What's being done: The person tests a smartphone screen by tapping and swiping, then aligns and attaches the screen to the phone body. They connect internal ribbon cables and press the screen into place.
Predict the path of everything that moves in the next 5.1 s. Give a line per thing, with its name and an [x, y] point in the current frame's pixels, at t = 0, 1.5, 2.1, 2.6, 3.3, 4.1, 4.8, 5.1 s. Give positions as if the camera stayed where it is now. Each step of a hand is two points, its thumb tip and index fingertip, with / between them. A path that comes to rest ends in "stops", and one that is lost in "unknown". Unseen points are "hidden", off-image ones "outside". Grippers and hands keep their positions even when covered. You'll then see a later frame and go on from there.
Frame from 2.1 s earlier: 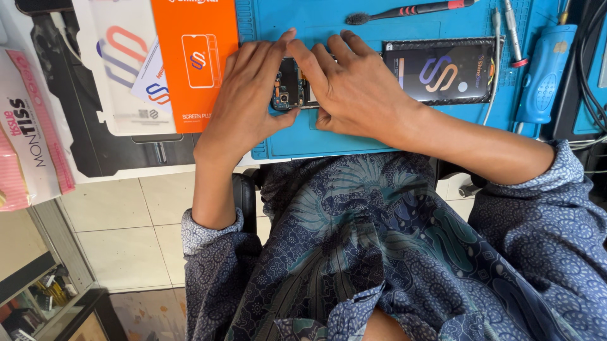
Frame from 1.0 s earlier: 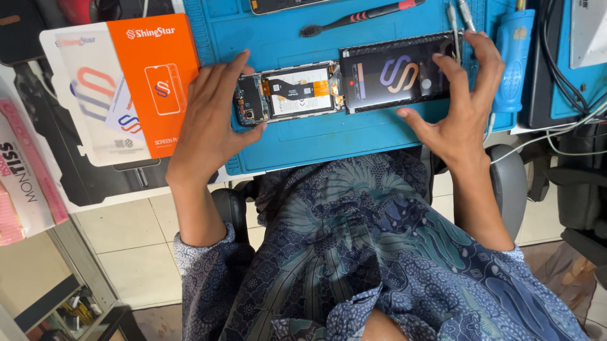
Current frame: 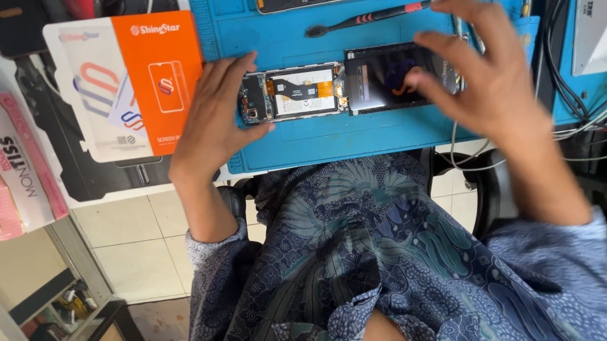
left hand: [268, 131]/[252, 54] [268, 122]/[252, 77] stops
right hand: [412, 82]/[426, 41] [276, 67]/[269, 70] [275, 72]/[266, 71] [276, 70]/[269, 76] stops

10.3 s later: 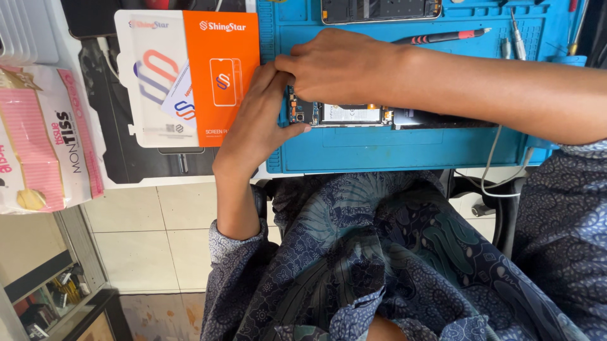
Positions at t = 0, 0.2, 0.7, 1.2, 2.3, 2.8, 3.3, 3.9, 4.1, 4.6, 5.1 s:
orange and white ShineStar box: [209, 79] [209, 79] [209, 79] [209, 79] [209, 79] [205, 81] [207, 83] [201, 77] [197, 80] [209, 83] [220, 87]
small white card with logo: [181, 100] [181, 100] [181, 100] [181, 100] [181, 100] [181, 100] [167, 108] [174, 105] [173, 114] [204, 107] [234, 101]
left hand: [307, 130]/[294, 77] [308, 131]/[294, 77] [308, 131]/[293, 63] [307, 130]/[294, 74] [183, 98]/[90, 74] [160, 102]/[95, 84] [153, 105]/[139, 85] [171, 115]/[155, 111] [164, 111]/[158, 113] [174, 111]/[167, 98] [229, 113]/[185, 75]
right hand: [324, 85]/[325, 81] [326, 87]/[327, 82] [316, 85]/[315, 82] [323, 87]/[325, 85] [359, 74]/[340, 54] [431, 109]/[416, 69] [444, 126]/[437, 86] [345, 140]/[346, 122] [233, 157]/[230, 125] [223, 147]/[209, 110] [262, 145]/[279, 82]

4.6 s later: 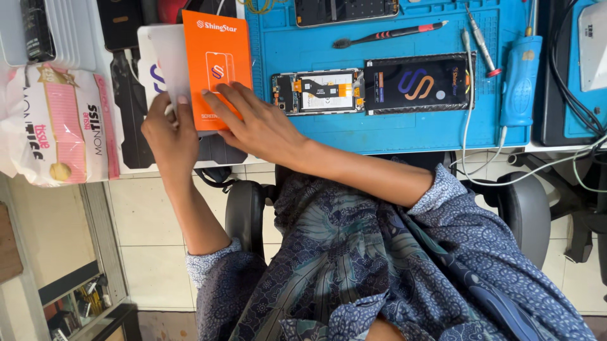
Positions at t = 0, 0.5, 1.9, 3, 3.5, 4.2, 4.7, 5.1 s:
black replacement phone screen with logo film: [417, 83] [417, 83] [417, 83] [417, 83] [412, 80] [404, 77] [418, 82] [417, 81]
small white card with logo: [208, 98] [234, 93] [224, 81] hidden hidden hidden hidden hidden
left hand: [182, 96]/[177, 87] [228, 101]/[192, 67] [198, 110]/[187, 76] [292, 110]/[277, 62] [295, 116]/[296, 67] [329, 91]/[333, 67] [367, 109]/[388, 46] [367, 120]/[384, 48]
right hand: [223, 131]/[209, 93] [253, 124]/[263, 61] [244, 128]/[241, 79] [407, 92]/[414, 50] [399, 109]/[395, 57] [395, 109]/[384, 49] [428, 115]/[419, 52] [429, 111]/[422, 47]

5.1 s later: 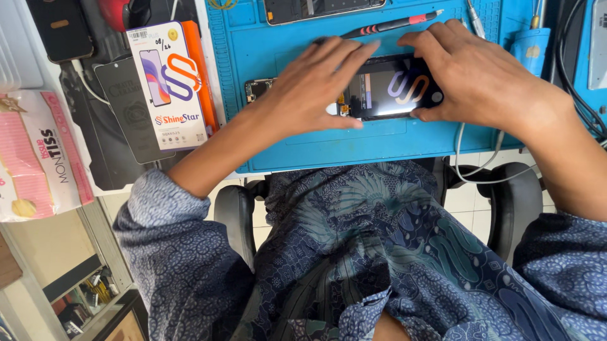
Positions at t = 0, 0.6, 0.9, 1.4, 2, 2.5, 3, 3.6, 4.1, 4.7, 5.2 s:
left hand: [354, 127]/[366, 48] [332, 115]/[338, 53] [255, 97]/[264, 82] [260, 119]/[268, 99] [267, 115]/[267, 94] [268, 114]/[266, 95] [268, 115]/[267, 95] [261, 117]/[268, 93] [269, 116]/[266, 96] [270, 109]/[270, 94] [265, 120]/[268, 99]
right hand: [422, 113]/[412, 41] [432, 112]/[419, 35] [424, 111]/[409, 40] [423, 110]/[406, 43] [426, 112]/[408, 48] stops

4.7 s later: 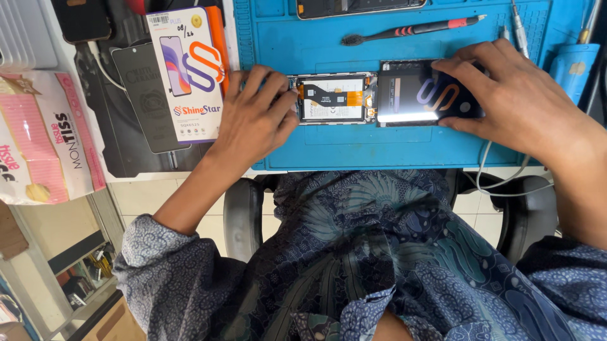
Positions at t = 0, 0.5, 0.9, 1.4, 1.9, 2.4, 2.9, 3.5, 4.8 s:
black replacement phone screen with logo film: [434, 93] [435, 93] [438, 95] [436, 97] [435, 97] [435, 97] [433, 97] [434, 98] [449, 91]
left hand: [289, 113]/[290, 97] [284, 124]/[289, 103] [284, 121]/[291, 100] [289, 118]/[289, 99] [293, 112]/[289, 93] [296, 114]/[288, 94] [294, 118]/[289, 100] [297, 119]/[287, 102] [402, 124]/[426, 45]
right hand: [453, 125]/[440, 63] [456, 125]/[442, 61] [452, 128]/[441, 59] [450, 128]/[439, 62] [448, 131]/[440, 64] [445, 130]/[440, 63] [451, 128]/[444, 62] [450, 128]/[446, 64] [530, 92]/[556, 60]

